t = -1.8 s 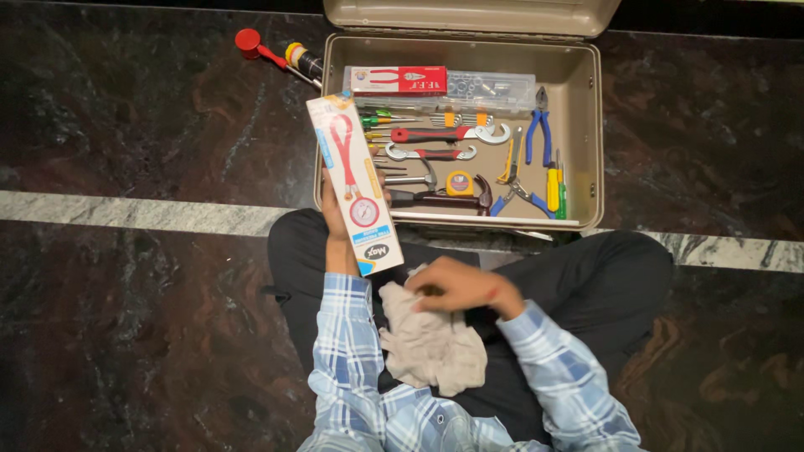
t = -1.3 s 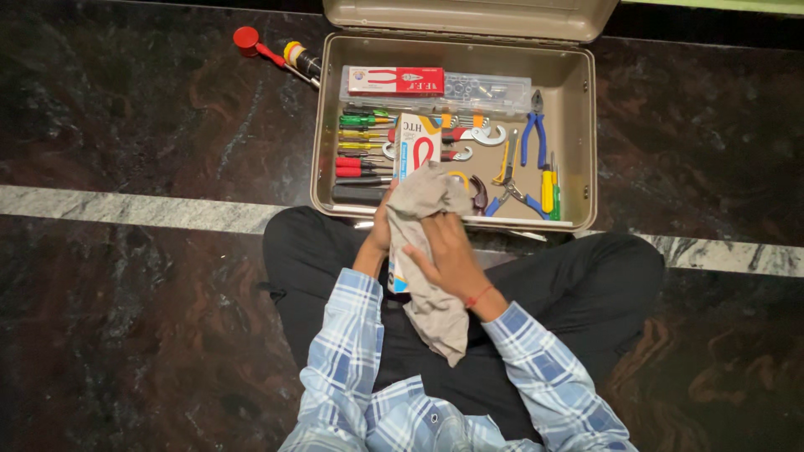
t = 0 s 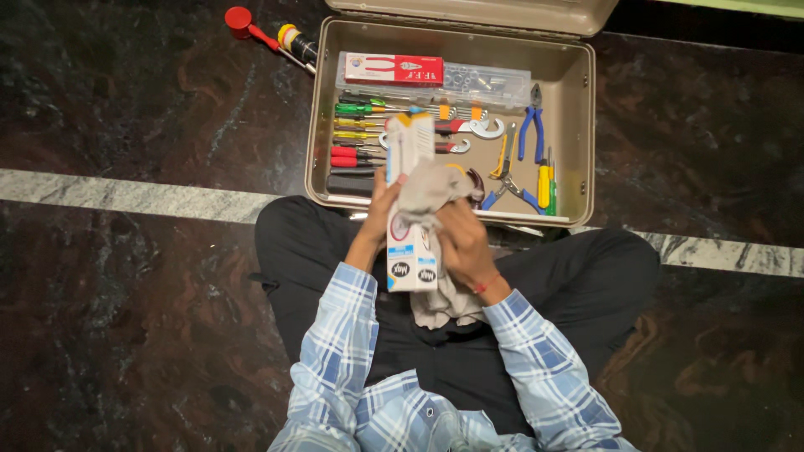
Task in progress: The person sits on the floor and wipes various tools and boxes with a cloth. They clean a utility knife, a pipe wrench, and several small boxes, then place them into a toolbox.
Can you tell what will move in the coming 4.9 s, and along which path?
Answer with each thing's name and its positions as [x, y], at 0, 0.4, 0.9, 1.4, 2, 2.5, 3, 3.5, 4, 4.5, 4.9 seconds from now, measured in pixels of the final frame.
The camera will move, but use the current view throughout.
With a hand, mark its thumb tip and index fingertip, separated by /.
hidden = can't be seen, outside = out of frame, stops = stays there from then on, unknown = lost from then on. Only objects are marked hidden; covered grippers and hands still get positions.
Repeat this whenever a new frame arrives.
long white pressure gauge box: [411, 203] [398, 196] [423, 235] [383, 197] [349, 168] [431, 219] [388, 169] [373, 169] [383, 171] [418, 157] [437, 160]
beige cloth: [442, 245] [428, 245] [461, 245] [414, 236] [405, 238] [458, 253] [423, 252] [425, 267] [429, 271] [428, 264] [442, 257]
left hand: [401, 179]/[404, 169] [380, 176]/[416, 159] [422, 196]/[442, 198] [355, 169]/[390, 157] [321, 164]/[364, 153] [433, 193]/[439, 185] [372, 165]/[388, 160] [348, 165]/[378, 160] [368, 164]/[392, 150] [421, 178]/[407, 157] [418, 175]/[422, 151]
right hand: [441, 229]/[434, 209] [430, 244]/[422, 230] [468, 209]/[461, 182] [410, 260]/[394, 246] [409, 256]/[396, 244] [482, 208]/[469, 183] [427, 277]/[408, 263] [436, 305]/[413, 290] [435, 282]/[432, 280] [437, 276]/[432, 267] [455, 227]/[446, 211]

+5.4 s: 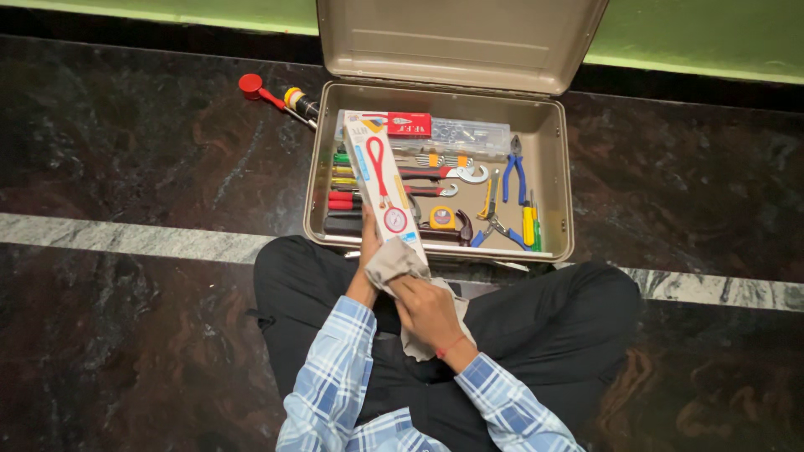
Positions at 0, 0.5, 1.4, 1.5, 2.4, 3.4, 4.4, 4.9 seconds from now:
long white pressure gauge box: [383, 192] [361, 192] [415, 205] [433, 204] [496, 138] [489, 134] [494, 139] [494, 139]
beige cloth: [410, 282] [420, 291] [433, 315] [433, 315] [433, 315] [433, 315] [436, 322] [422, 317]
left hand: [370, 209]/[399, 200] [344, 207]/[357, 190] [418, 221]/[420, 206] [411, 212]/[402, 194] [450, 165]/[432, 135] [446, 167]/[428, 136] [391, 237]/[393, 232] [380, 234]/[383, 232]
right hand: [398, 297]/[391, 280] [407, 293]/[393, 275] [475, 230]/[486, 222] [492, 220]/[502, 210] [548, 154]/[556, 143] [525, 160]/[532, 148] [402, 289]/[389, 269] [390, 272]/[384, 258]

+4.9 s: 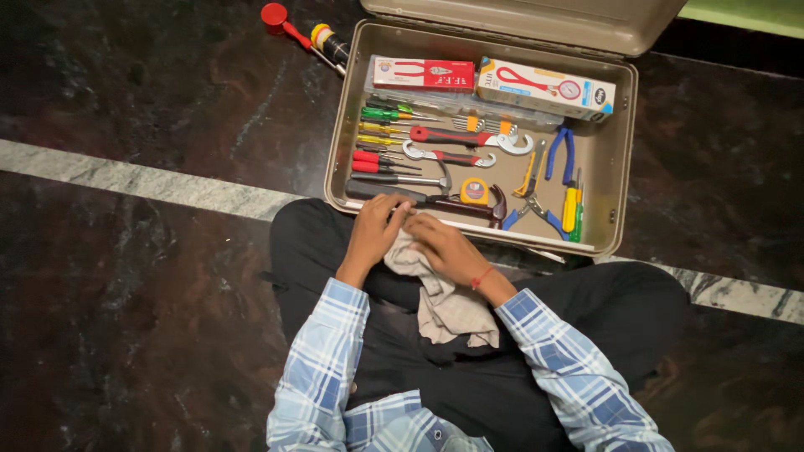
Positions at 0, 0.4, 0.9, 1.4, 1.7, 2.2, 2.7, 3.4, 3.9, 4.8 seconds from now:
beige cloth: [442, 295] [420, 272] [358, 233] [345, 216] [326, 197] stops
red gauge with metal stem: [297, 34] [297, 34] [297, 34] [297, 34] [297, 34] [297, 34] [277, 43] [268, 46] [268, 46] [256, 49]
black and yellow cylindrical tool: [330, 45] [330, 45] [330, 45] [330, 45] [330, 45] [330, 45] [330, 45] [312, 66] [324, 83] [324, 83]
left hand: [407, 204]/[409, 202] [376, 179]/[380, 178] [320, 128]/[323, 128] [301, 124]/[308, 118] [299, 126]/[306, 120] [302, 101]/[314, 97] [287, 98]/[305, 103] [295, 101]/[318, 105] stops
right hand: [413, 248]/[408, 233] [400, 204]/[405, 198] [348, 168]/[357, 163] [304, 116]/[306, 112] [327, 86]/[324, 82] [327, 87]/[330, 81] [318, 92]/[307, 87] [308, 97]/[296, 90] [314, 98]/[293, 90] [295, 102]/[294, 87]

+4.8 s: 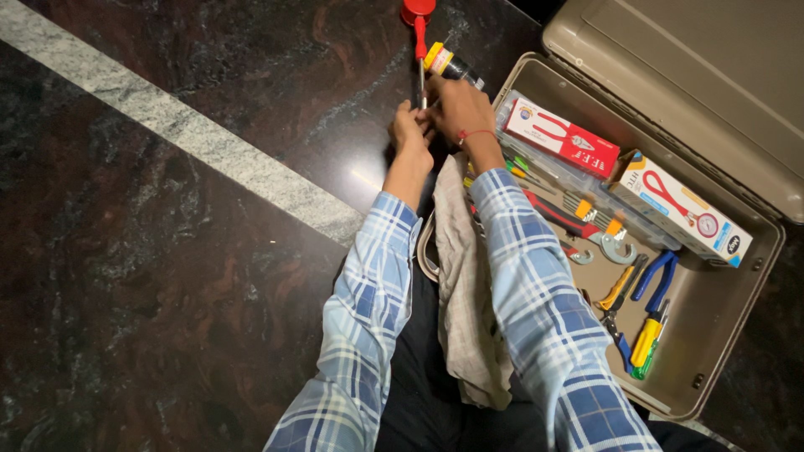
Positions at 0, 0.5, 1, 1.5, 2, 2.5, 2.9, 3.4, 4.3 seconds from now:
red gauge with metal stem: [420, 38] [444, 157] stops
left hand: [405, 100]/[424, 103] [404, 101]/[417, 105] [418, 119]/[436, 119] [490, 286]/[495, 261] [524, 431]/[526, 398] [537, 293]/[533, 282] [521, 314]/[520, 303] [520, 315]/[515, 304] [487, 271]/[498, 269]
right hand: [425, 112]/[431, 92] [437, 119]/[418, 102] [431, 125]/[432, 99] [496, 307]/[509, 285] [544, 443]/[545, 427] [589, 334]/[594, 317] [574, 328]/[579, 302] [571, 327]/[575, 303] [563, 319]/[563, 306]

